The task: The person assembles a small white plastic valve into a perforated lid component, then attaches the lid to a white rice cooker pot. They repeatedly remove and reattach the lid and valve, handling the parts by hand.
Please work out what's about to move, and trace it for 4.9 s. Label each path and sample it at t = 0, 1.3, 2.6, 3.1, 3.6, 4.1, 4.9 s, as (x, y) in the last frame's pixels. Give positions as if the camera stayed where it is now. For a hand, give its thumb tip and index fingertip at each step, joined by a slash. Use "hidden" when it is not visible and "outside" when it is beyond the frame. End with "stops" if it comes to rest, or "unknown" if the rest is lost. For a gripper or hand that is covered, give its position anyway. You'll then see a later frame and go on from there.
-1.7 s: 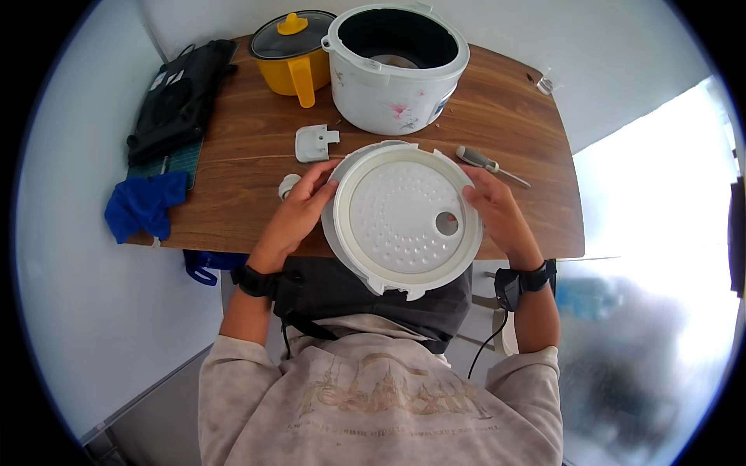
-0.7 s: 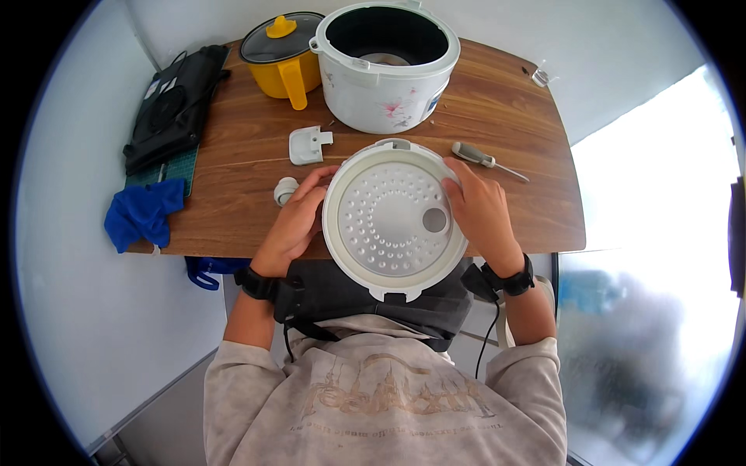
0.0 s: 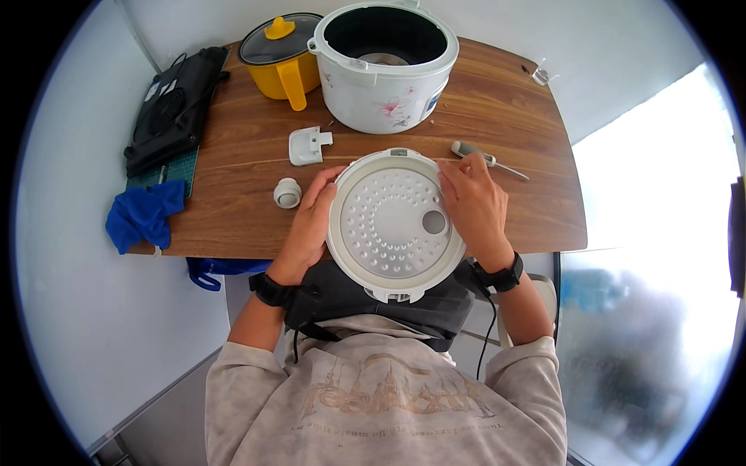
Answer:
perforated inner lid with white rim: (396, 224) (386, 226) (388, 226) (384, 220) (390, 217) (383, 209) (387, 201)
left hand: (333, 184)/(348, 170) (340, 184)/(342, 175) (337, 179)/(342, 182) (326, 175)/(332, 179) (328, 175)/(341, 178) (343, 206)/(335, 175) (360, 268)/(387, 254)
right hand: (445, 177)/(443, 168) (442, 178)/(432, 166) (441, 184)/(436, 170) (429, 211)/(434, 188) (440, 214)/(443, 196) (437, 209)/(449, 180) (440, 187)/(450, 158)

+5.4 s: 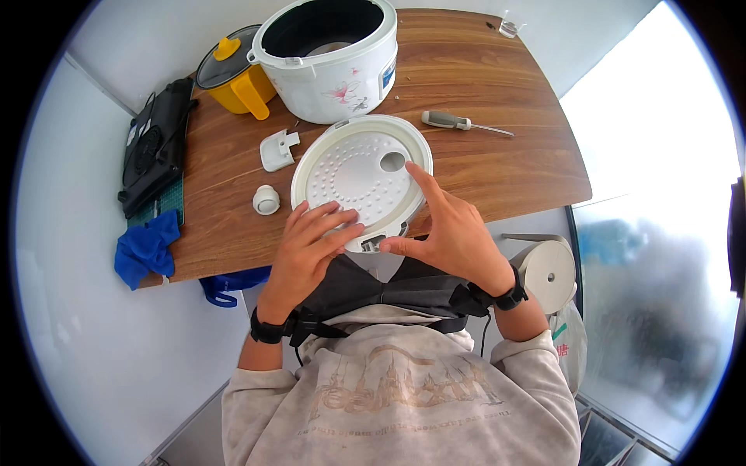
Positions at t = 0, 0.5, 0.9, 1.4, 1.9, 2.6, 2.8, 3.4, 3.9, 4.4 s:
perforated inner lid with white rim: (361, 181) (365, 179) (363, 179) (358, 183) (356, 181) (356, 182) (356, 183) (363, 189) (380, 182) (365, 195)
white outer lid cover with handle: hidden hidden hidden hidden hidden hidden hidden (311, 208) (328, 212) (315, 220)
left hand: (338, 248)/(359, 228) (353, 251)/(374, 231) (345, 241)/(346, 217) (294, 195)/(322, 183) (300, 201)/(315, 173) (327, 229)/(320, 170) (326, 227)/(321, 171) (329, 227)/(326, 179) (318, 229)/(323, 179) (315, 229)/(323, 179)
right hand: (386, 241)/(414, 169) (403, 242)/(415, 190) (407, 239)/(409, 204) (408, 240)/(403, 213) (408, 242)/(403, 225) (373, 262)/(361, 237) (371, 261)/(359, 237) (374, 259)/(364, 248) (386, 259)/(381, 253) (376, 263)/(369, 255)

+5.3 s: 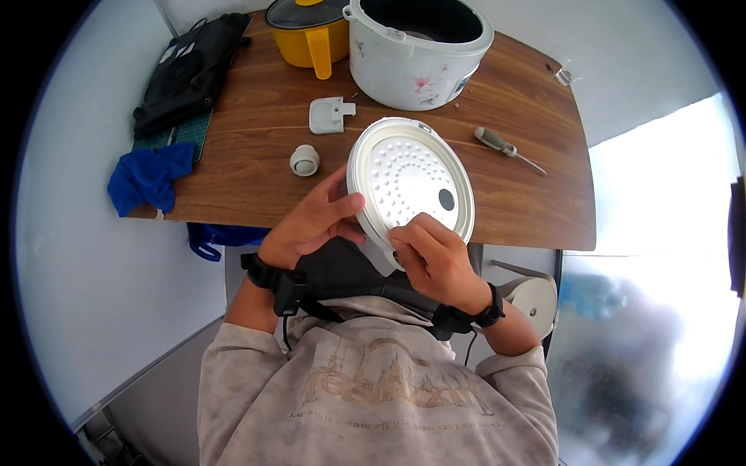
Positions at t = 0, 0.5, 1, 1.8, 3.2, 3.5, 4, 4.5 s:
perforated inner lid with white rim: (413, 188) (405, 194) (402, 188) (394, 179) (411, 192) (407, 203) (402, 208) (405, 209)
left hand: (364, 194)/(370, 167) (336, 189)/(357, 178) (338, 180)/(356, 176) (332, 168)/(341, 171) (359, 197)/(357, 165) (351, 160)/(358, 143) (353, 153)/(349, 152) (358, 159)/(356, 159)
right hand: (396, 246)/(394, 239) (493, 187)/(494, 166) (481, 180)/(461, 165) (450, 207)/(439, 173) (491, 173)/(473, 164) (483, 184)/(468, 168) (477, 186)/(465, 167) (480, 180)/(467, 174)

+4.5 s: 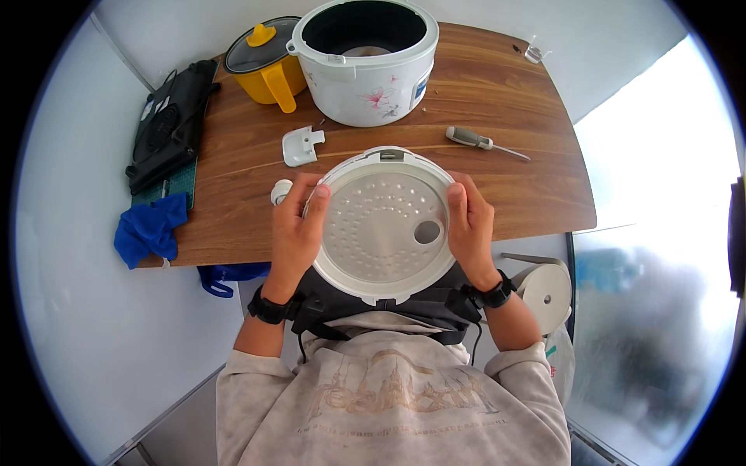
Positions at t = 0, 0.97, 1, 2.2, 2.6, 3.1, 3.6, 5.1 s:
white outer lid cover with handle: hidden hidden hidden (377, 214) (387, 205) (388, 195) (391, 202) (388, 212)
left hand: (327, 186)/(329, 186) (317, 181)/(322, 175) (317, 180)/(322, 175) (293, 194)/(315, 189) (317, 192)/(328, 181) (327, 193)/(322, 170) (333, 197)/(326, 177) (315, 184)/(325, 178)
right hand: (452, 182)/(441, 178) (430, 242)/(422, 192) (429, 243)/(422, 192) (445, 234)/(437, 198) (447, 226)/(456, 179) (432, 216)/(453, 169) (433, 217)/(451, 176) (441, 228)/(456, 179)

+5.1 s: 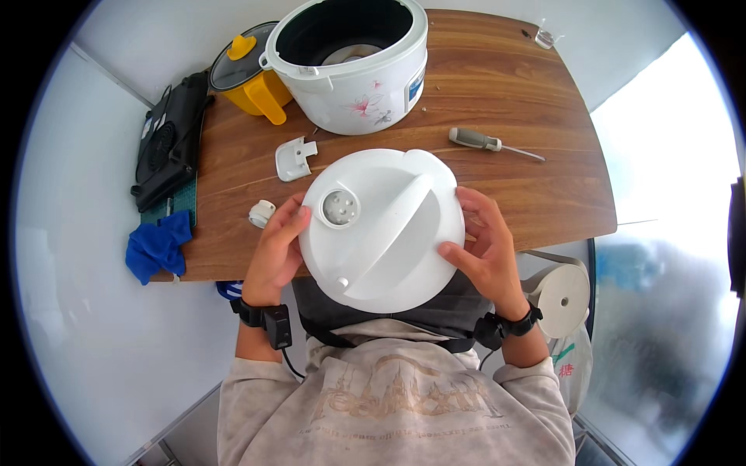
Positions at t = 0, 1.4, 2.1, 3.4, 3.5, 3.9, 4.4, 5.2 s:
perforated inner lid with white rim: hidden (372, 261) (365, 238) (373, 242) (371, 248) (376, 251) (404, 239) (468, 269)
white outer lid cover with handle: (382, 230) hidden hidden hidden hidden hidden (329, 238) (377, 220)
left hand: (305, 204)/(318, 193) (310, 238)/(297, 186) (282, 250)/(278, 189) (302, 242)/(307, 188) (300, 241)/(306, 189) (289, 231)/(305, 187) (300, 237)/(305, 188) (332, 269)/(327, 195)
right hand: (440, 247)/(457, 190) (438, 336)/(425, 327) (434, 283)/(415, 257) (417, 318)/(419, 262) (419, 323)/(419, 268) (437, 281)/(429, 266) (439, 301)/(444, 273) (437, 397)/(438, 299)

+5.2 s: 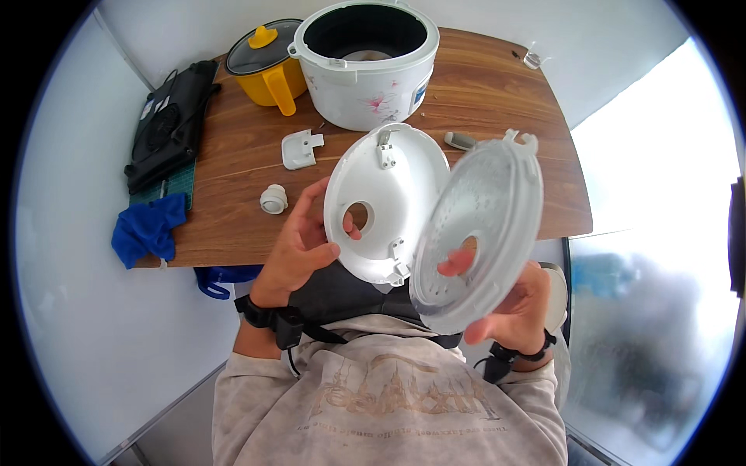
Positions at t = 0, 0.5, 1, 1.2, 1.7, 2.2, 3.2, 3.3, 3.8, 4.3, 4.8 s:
perforated inner lid with white rim: (478, 233) (415, 205) (406, 214) (399, 220) (397, 216) (398, 220) (400, 228) (400, 228) (397, 224) stops
white outer lid cover with handle: (384, 205) (353, 207) hidden hidden hidden hidden hidden hidden hidden hidden hidden
left hand: (340, 248)/(336, 181) (356, 251)/(354, 184) (344, 241)/(353, 190) (335, 240)/(348, 191) (326, 228)/(345, 189) (318, 209)/(344, 189) (326, 198)/(349, 185) (326, 196)/(350, 185) (352, 219)/(346, 186) (351, 211)/(347, 183) (348, 199)/(344, 179)
right hand: (457, 352)/(450, 264) (351, 278)/(388, 244) (360, 262)/(376, 236) (412, 228)/(417, 206) (447, 191)/(454, 166) (443, 181)/(447, 160) (450, 178)/(452, 168) (452, 177)/(454, 169) (440, 174)/(444, 161) (434, 176)/(435, 168) (444, 170)/(439, 172)

